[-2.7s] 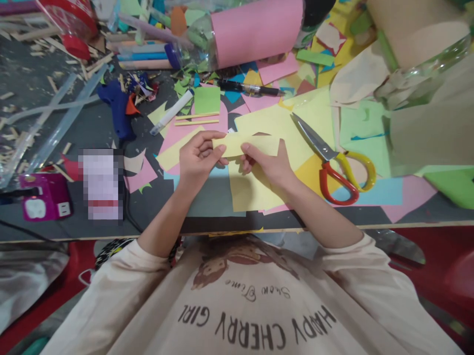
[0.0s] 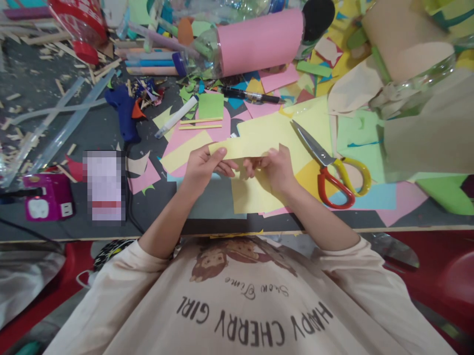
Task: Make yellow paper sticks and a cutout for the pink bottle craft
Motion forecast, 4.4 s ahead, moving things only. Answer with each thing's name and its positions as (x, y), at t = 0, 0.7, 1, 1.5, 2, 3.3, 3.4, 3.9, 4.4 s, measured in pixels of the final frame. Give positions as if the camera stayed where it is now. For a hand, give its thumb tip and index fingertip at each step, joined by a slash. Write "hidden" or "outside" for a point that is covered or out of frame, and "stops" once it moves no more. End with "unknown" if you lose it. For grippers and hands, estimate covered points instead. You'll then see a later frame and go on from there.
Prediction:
yellow paper strip: (243, 147) (237, 160) (233, 162) (237, 150) stops
left hand: (233, 148)/(230, 157) (237, 152)/(238, 158) (239, 156)/(242, 159) (224, 144)/(231, 152) (234, 152)/(229, 144) (227, 144)/(224, 167) (227, 144)/(225, 167) (232, 146)/(223, 165) (230, 148)/(223, 163)
right hand: (264, 144)/(251, 157) (244, 153)/(249, 161) (243, 156)/(247, 162) (247, 147)/(252, 158) stops

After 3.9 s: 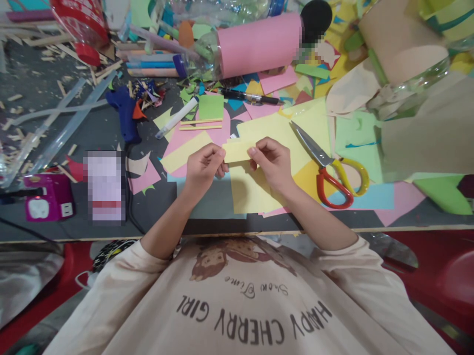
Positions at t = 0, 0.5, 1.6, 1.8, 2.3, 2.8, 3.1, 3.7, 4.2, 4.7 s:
right hand: (247, 147)/(255, 159) (246, 149)/(255, 159) (252, 146)/(254, 155) (251, 146)/(254, 156) (250, 143)/(254, 151) (247, 147)/(251, 149) (246, 145)/(252, 150) (246, 149)/(253, 153) (248, 148)/(256, 150) (249, 145)/(249, 143)

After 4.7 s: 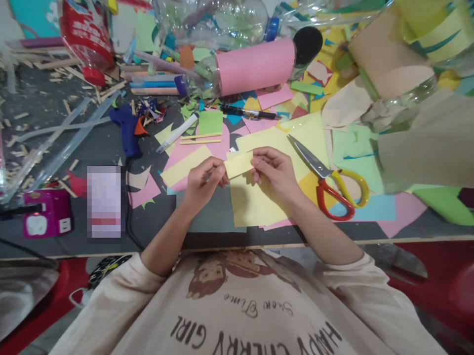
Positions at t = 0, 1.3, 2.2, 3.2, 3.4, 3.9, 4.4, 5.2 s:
yellow paper strip: (239, 165) (243, 174) (240, 181) (234, 169) (234, 167) (233, 169) (235, 170) (240, 174)
scissors with red and yellow handles: (329, 177) (329, 177) (329, 177) (329, 177) (329, 177) (328, 178) (334, 178) (292, 184)
left hand: (227, 166)/(225, 177) (245, 188)/(236, 168) (246, 188)/(247, 169) (242, 183)/(239, 153) (240, 186)/(237, 152) (240, 185)/(237, 152) (243, 187)/(240, 154) (246, 194)/(249, 161)
right hand: (249, 160)/(250, 157) (247, 162)/(251, 171) (248, 160)/(251, 167) (267, 173)/(269, 178) (316, 188)/(311, 177) (334, 197)/(331, 170) (329, 186)/(329, 177) (284, 195)/(286, 178)

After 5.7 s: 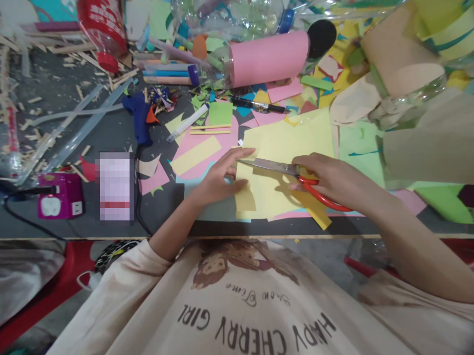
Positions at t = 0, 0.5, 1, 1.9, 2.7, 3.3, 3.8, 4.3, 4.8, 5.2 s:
yellow paper strip: (247, 162) (246, 162) (244, 156) (202, 124) (240, 136) (235, 132) (234, 132) (234, 136) (214, 134) (199, 127)
small yellow paper piece: hidden hidden hidden (216, 150) (239, 167) (248, 162) (249, 163) (250, 166) (248, 166) (239, 171)
scissors with red and yellow handles: (298, 173) (299, 172) (339, 161) (349, 160) stops
large yellow paper sheet: (283, 156) (283, 156) (283, 156) (287, 165) (295, 160) stops
left hand: (252, 182)/(255, 153) (251, 180)/(255, 152) (248, 172)/(247, 143) (215, 149)/(205, 125) (241, 168)/(246, 140) (248, 173)/(241, 134) (245, 171)/(241, 134) (246, 175)/(243, 136) (222, 157)/(217, 132) (203, 145)/(197, 129)
right hand: (287, 185)/(288, 169) (291, 184)/(292, 172) (336, 174)/(333, 160) (264, 200)/(257, 178) (238, 176)/(244, 146) (253, 151)/(257, 157) (255, 153)/(260, 161) (256, 156)/(260, 162) (256, 158)/(259, 164) (250, 163)/(250, 171)

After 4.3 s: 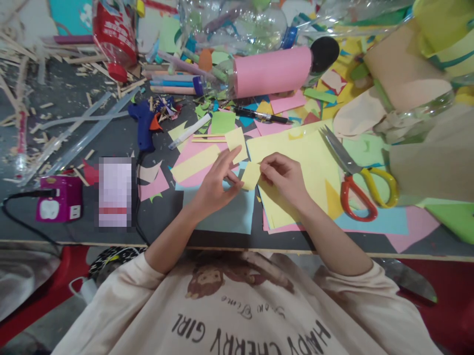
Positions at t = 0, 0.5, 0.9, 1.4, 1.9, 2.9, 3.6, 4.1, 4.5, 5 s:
yellow paper strip: (236, 145) (216, 143) (201, 136) (192, 137) (215, 149) (224, 174) (228, 173) stops
small yellow paper piece: (251, 176) (249, 174) (240, 179) (227, 178) (226, 179) (248, 177) (242, 174) stops
left hand: (247, 185)/(245, 145) (223, 166)/(219, 141) (204, 153)/(200, 138) (210, 159)/(197, 133) (224, 166)/(218, 150) (223, 195)/(232, 192) (224, 193)/(234, 187) (225, 197)/(234, 186) stops
right hand: (257, 166)/(262, 172) (258, 167)/(261, 174) (251, 172)/(251, 181) (236, 166)/(238, 175) (231, 162)/(231, 169) (251, 168)/(250, 169) (248, 178)/(239, 175) (246, 188)/(234, 179) stops

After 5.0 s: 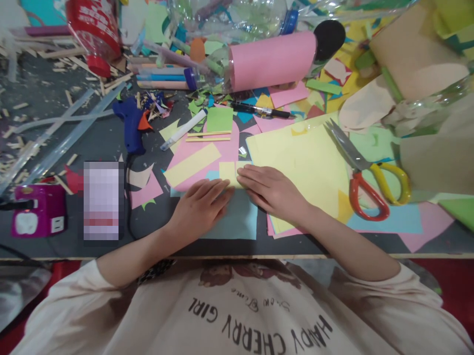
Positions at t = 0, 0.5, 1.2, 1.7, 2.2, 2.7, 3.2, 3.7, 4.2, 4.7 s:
black pen: (261, 110) (261, 110) (261, 110) (261, 110) (261, 110) (261, 110) (261, 111) (275, 111) (296, 166) (289, 176)
right hand: (248, 191)/(235, 182) (249, 193)/(237, 186) (249, 195)/(236, 187) (249, 194)/(236, 186) (249, 193)/(236, 187) (251, 190)/(237, 184) (290, 112)/(281, 107) (272, 115)/(274, 118) (258, 159)/(267, 164) (249, 170)/(252, 171)

